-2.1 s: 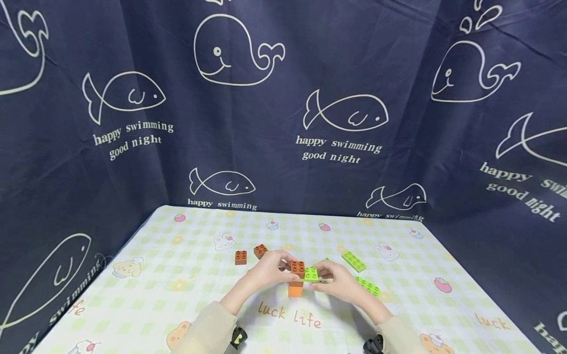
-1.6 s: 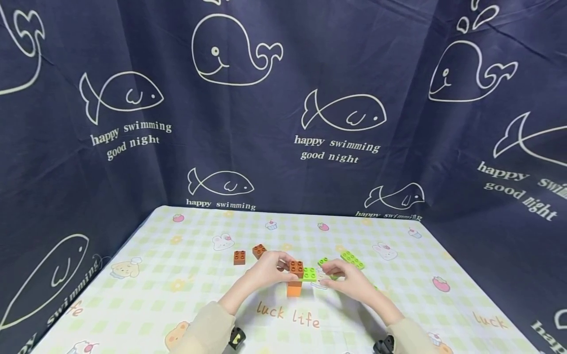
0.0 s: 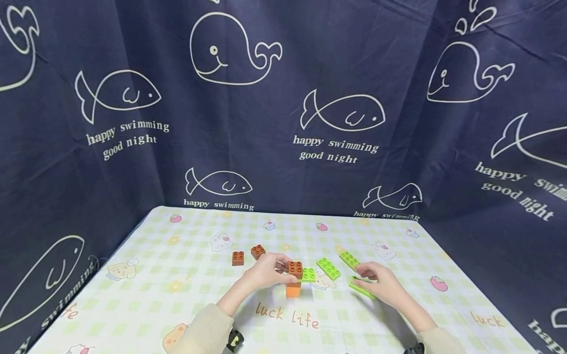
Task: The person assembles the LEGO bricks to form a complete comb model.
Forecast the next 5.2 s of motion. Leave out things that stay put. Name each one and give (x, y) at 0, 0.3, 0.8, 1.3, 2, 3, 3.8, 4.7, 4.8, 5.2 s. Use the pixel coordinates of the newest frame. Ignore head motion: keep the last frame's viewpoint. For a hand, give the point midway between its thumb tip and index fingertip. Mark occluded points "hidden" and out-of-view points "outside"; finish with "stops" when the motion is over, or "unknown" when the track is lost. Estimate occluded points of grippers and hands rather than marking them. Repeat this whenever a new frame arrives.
lime green 2x4 LEGO plate: (361, 288) (362, 288) (361, 285) (360, 285) (358, 278) (340, 265) (324, 258) (310, 259) (309, 260) (305, 262)
right hand: (360, 276) (363, 277) (366, 286) (366, 288) (362, 280) (345, 265) (328, 260) (310, 261) stops

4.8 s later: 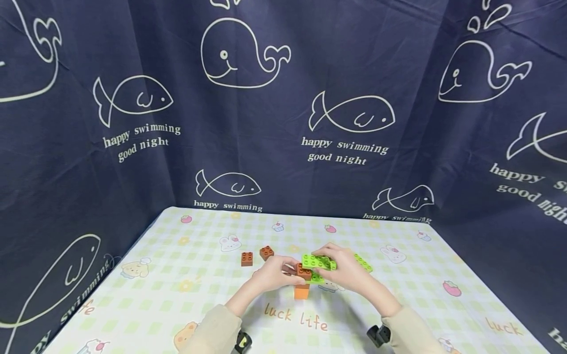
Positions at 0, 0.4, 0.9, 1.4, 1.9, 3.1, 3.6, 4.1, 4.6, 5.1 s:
left hand: (309, 277) (310, 278) (310, 279) (310, 280) (310, 279) (309, 278) (308, 277) (295, 272) (276, 254) (262, 252)
right hand: (318, 263) (316, 265) (314, 268) (314, 268) (313, 269) (312, 271) stops

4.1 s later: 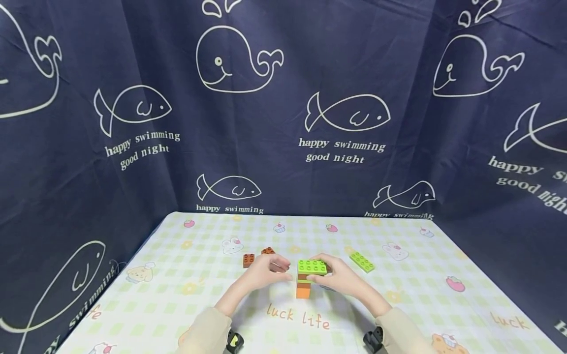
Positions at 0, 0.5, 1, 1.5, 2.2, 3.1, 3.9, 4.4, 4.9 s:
brown 2x2 LEGO brick: (248, 260) (248, 260) (248, 260) (248, 260) (248, 261) (250, 261) (255, 259) (261, 256) (267, 255)
left hand: (295, 272) (277, 255) (263, 253) (256, 257) (253, 262) (255, 264) (260, 262) (265, 258) (271, 256)

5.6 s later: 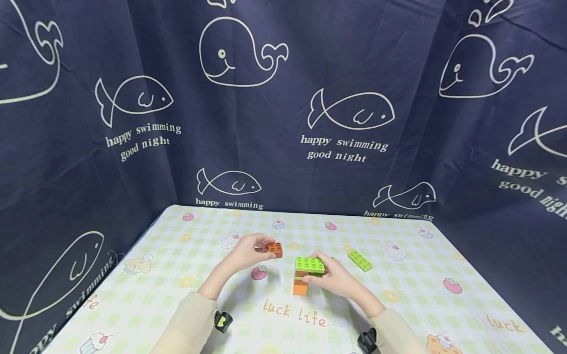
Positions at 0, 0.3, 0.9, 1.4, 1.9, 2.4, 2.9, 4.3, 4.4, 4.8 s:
brown 2x2 LEGO brick: (275, 250) (279, 249) (288, 250) (295, 252) (300, 255) (302, 257) stops
left hand: (280, 250) (284, 248) (295, 250) (300, 253) (306, 255) (308, 259) stops

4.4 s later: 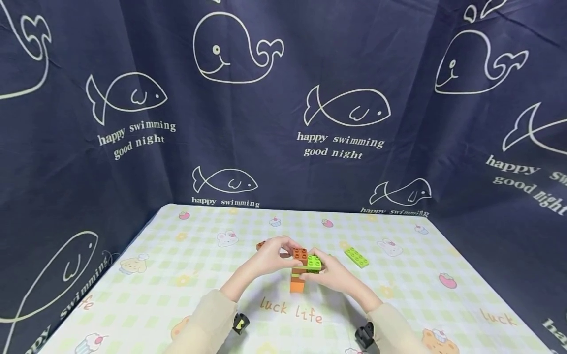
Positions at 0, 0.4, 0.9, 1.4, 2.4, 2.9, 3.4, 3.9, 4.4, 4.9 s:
right hand: (307, 270) (308, 267) (311, 270) (323, 264) (337, 261) (340, 265) stops

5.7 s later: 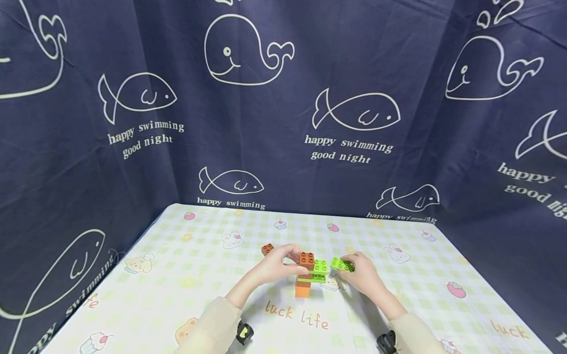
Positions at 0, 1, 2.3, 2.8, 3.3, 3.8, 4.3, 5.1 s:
lime green 2x4 LEGO plate: (343, 265) (347, 254) (337, 249) (329, 248) (322, 251) (317, 254) stops
right hand: (346, 267) (350, 256) (338, 248) (331, 248) (322, 251) (318, 254) (316, 256) (315, 258)

